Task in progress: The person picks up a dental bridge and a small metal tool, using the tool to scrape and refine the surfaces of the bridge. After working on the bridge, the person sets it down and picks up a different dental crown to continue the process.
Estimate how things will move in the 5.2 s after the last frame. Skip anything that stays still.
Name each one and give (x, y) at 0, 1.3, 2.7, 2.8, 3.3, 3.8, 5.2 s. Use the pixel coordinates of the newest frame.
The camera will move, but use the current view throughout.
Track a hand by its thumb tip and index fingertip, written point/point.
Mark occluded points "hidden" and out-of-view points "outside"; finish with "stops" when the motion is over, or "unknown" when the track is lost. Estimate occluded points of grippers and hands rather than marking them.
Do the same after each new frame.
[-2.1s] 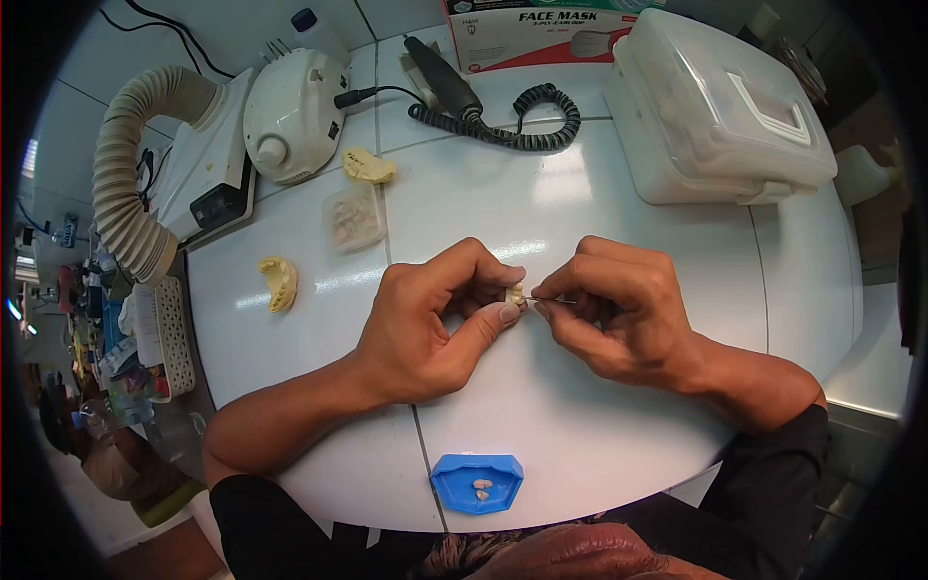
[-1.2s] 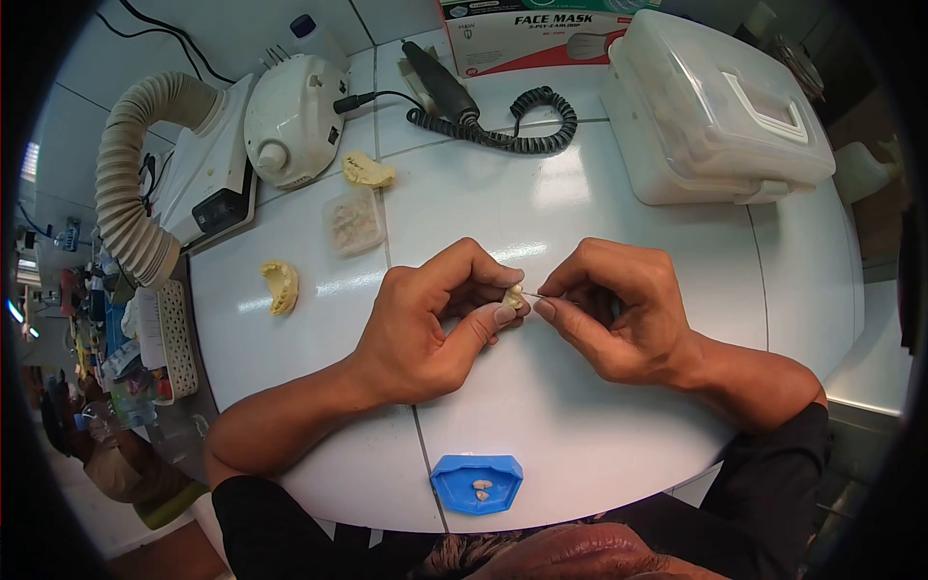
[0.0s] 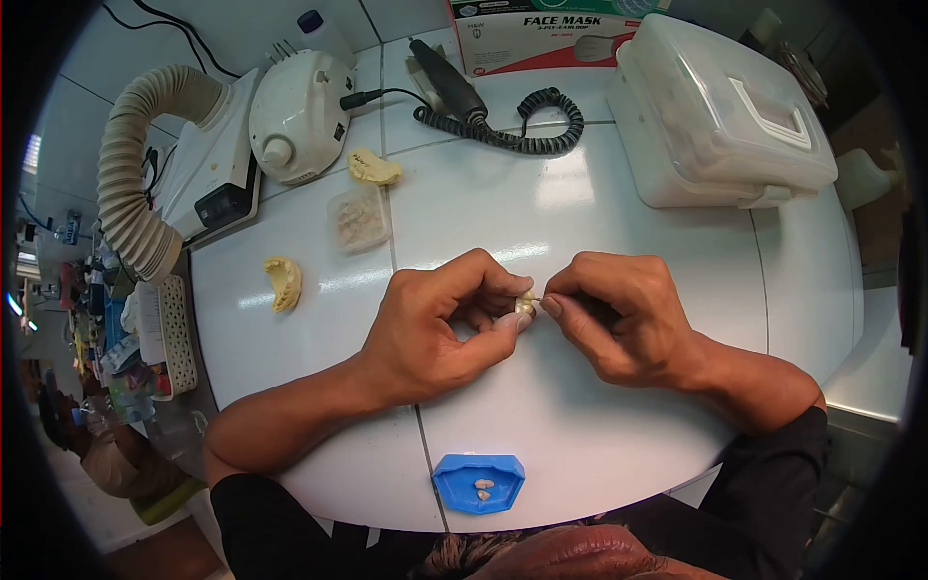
small cream dental bridge: (525, 304) (524, 303) (515, 296) (514, 292) (524, 304) (533, 314) (519, 280)
thin metal tool: (541, 300) (544, 298) (533, 286) (534, 289) (541, 300) (548, 311) (556, 271)
left hand: (517, 324)/(522, 293) (512, 323)/(518, 289) (516, 318)/(511, 290) (516, 313)/(510, 292) (512, 315)/(524, 291) (513, 326)/(529, 303) (509, 294)/(519, 265)
right hand: (557, 302)/(560, 301) (564, 308)/(561, 299) (537, 302)/(539, 290) (533, 299)/(538, 285) (547, 308)/(545, 298) (566, 320)/(561, 315) (569, 288)/(565, 280)

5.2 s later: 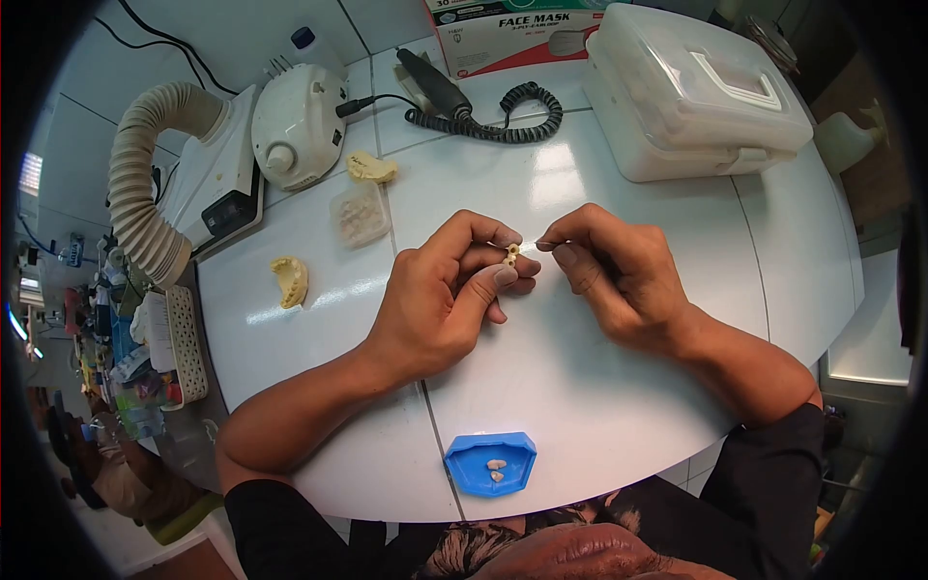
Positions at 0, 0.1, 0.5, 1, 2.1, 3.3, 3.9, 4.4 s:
small cream dental bridge: (512, 255) (513, 256) (516, 259) (521, 268) (523, 280) (522, 281) (525, 285) (522, 270)
thin metal tool: (545, 242) (545, 243) (548, 253) (549, 267) (548, 276) (547, 277) (549, 279) (554, 270)
left hand: (503, 269)/(511, 242) (502, 270)/(511, 244) (509, 275)/(511, 247) (521, 295)/(513, 264) (526, 302)/(519, 279) (525, 303)/(518, 279) (525, 305)/(521, 280) (513, 288)/(516, 264)
right hand: (558, 257)/(555, 249) (561, 257)/(557, 250) (562, 267)/(570, 256) (559, 279)/(569, 271) (559, 290)/(561, 277) (561, 290)/(565, 283) (564, 291)/(565, 283) (571, 274)/(572, 274)

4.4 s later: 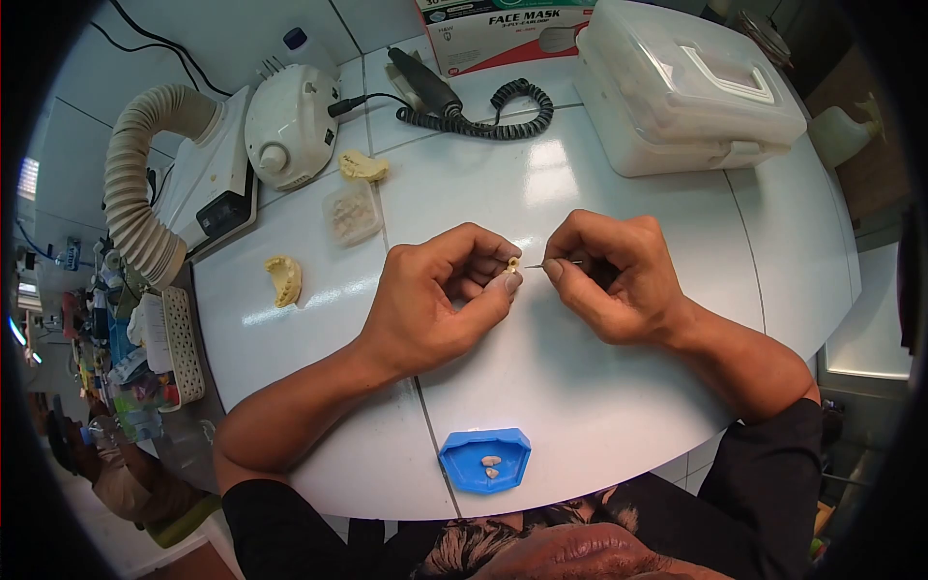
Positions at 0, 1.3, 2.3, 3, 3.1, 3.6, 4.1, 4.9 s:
thin metal tool: (545, 265) (539, 271) (539, 273) (548, 264) (547, 265) (542, 267) (540, 265) (545, 235)
left hand: (505, 284)/(507, 260) (516, 299)/(510, 275) (516, 300)/(512, 279) (515, 290)/(514, 267) (513, 290)/(515, 265) (513, 297)/(515, 269) (514, 295)/(514, 272) (505, 268)/(515, 247)
right hand: (562, 269)/(563, 269) (551, 282)/(557, 274) (550, 285)/(558, 275) (563, 272)/(566, 267) (562, 271)/(566, 266) (550, 276)/(555, 269) (548, 277)/(557, 267) (559, 237)/(562, 242)

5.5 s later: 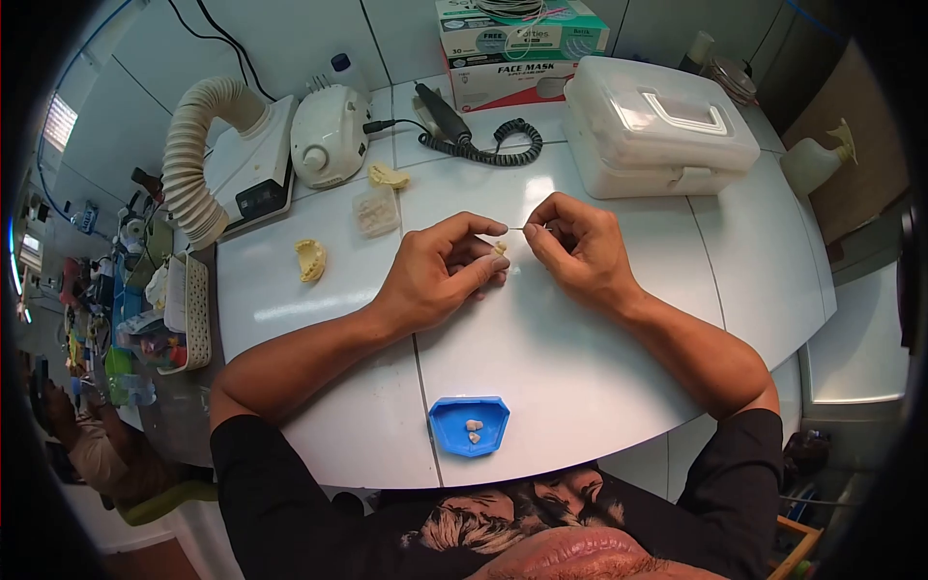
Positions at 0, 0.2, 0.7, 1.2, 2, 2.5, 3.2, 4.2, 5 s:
small cream dental bridge: (499, 248) (503, 250) (498, 257) (500, 255) (502, 226) (499, 237) (498, 238) (504, 250) (506, 256)
thin metal tool: (522, 229) (525, 227) (524, 227) (523, 231) (519, 207) (520, 227) (515, 232) (515, 238) (516, 248)
left hand: (497, 261)/(502, 245) (497, 264)/(504, 244) (505, 273)/(497, 251) (508, 275)/(495, 251) (506, 249)/(497, 223) (498, 254)/(494, 228) (497, 256)/(495, 228) (501, 268)/(498, 243) (502, 271)/(499, 247)
right hand: (532, 232)/(536, 237) (532, 229)/(536, 235) (532, 230)/(535, 237) (529, 233)/(534, 241) (525, 205)/(532, 220) (535, 233)/(533, 219) (536, 235)/(529, 222) (535, 244)/(536, 236) (538, 258)/(547, 247)

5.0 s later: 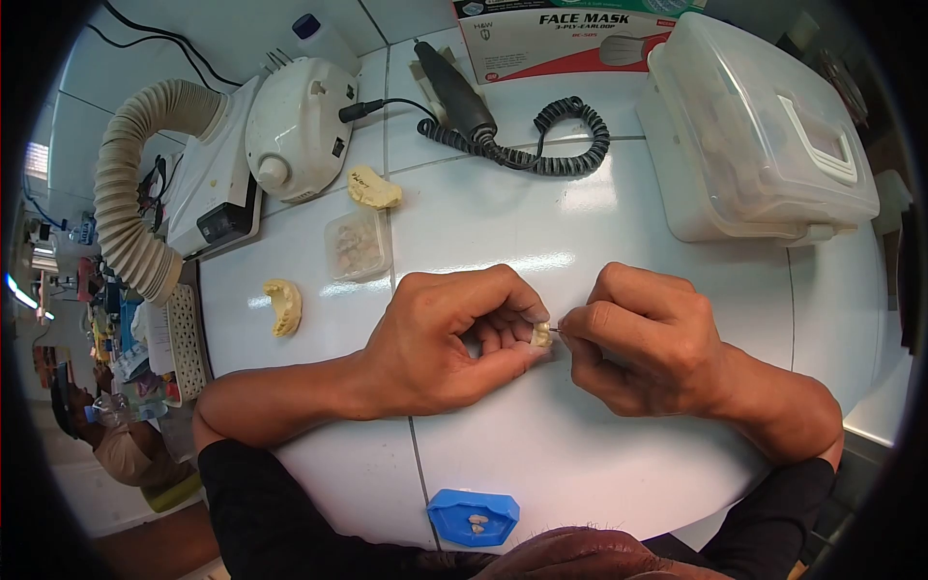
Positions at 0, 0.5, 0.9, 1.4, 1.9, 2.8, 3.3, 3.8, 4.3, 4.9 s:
small cream dental bridge: (541, 335) (540, 339) (531, 319) (533, 314) (539, 323) (541, 322) (542, 329) (542, 338) stops
thin metal tool: (557, 331) (557, 335) (583, 318) (580, 315) (575, 319) (573, 324) (561, 331) (563, 338) stops
left hand: (531, 357)/(531, 323) (529, 357)/(534, 327) (524, 340)/(530, 306) (523, 340)/(528, 300) (531, 348)/(535, 306) (530, 347)/(535, 306) (530, 353)/(534, 312) (534, 358)/(534, 322) (530, 363)/(535, 327) (526, 364)/(539, 333)
right hand: (586, 343)/(603, 344) (589, 345)/(596, 343) (607, 327)/(613, 325) (605, 321)/(610, 323) (599, 327)/(605, 324) (590, 335)/(599, 329) (581, 340)/(597, 343) (581, 341)/(583, 338) (585, 345)/(585, 341) (588, 346)/(582, 342)

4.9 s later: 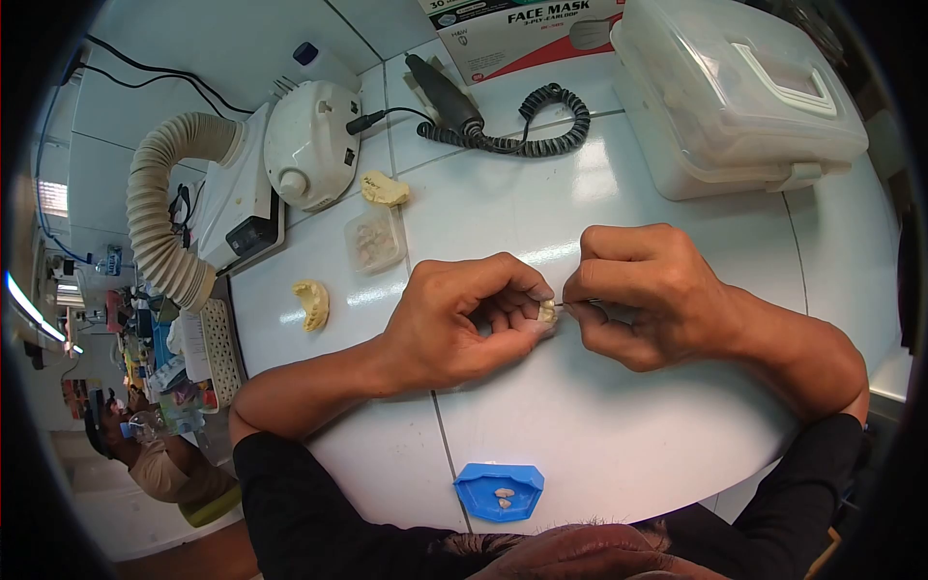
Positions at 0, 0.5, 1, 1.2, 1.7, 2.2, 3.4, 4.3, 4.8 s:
small cream dental bridge: (547, 310) (547, 312) (543, 299) (541, 292) (543, 294) (544, 300) (552, 311) stops
thin metal tool: (566, 303) (564, 305) (579, 295) (575, 286) (567, 286) (556, 296) (584, 238) (604, 252) (603, 253)
left hand: (534, 330)/(541, 298) (536, 334)/(539, 298) (535, 323)/(538, 286) (534, 313)/(536, 275) (532, 318)/(535, 280) (535, 327)/(539, 291) (547, 340)/(549, 296) (417, 513)/(419, 506) (434, 487)/(431, 478)
right hand: (589, 306)/(580, 300) (590, 307)/(581, 302) (603, 298)/(603, 293) (599, 289)/(600, 286) (587, 294)/(591, 286) (583, 302)/(585, 297) (595, 247)/(604, 245) (622, 255)/(620, 250) (621, 258)/(621, 255)

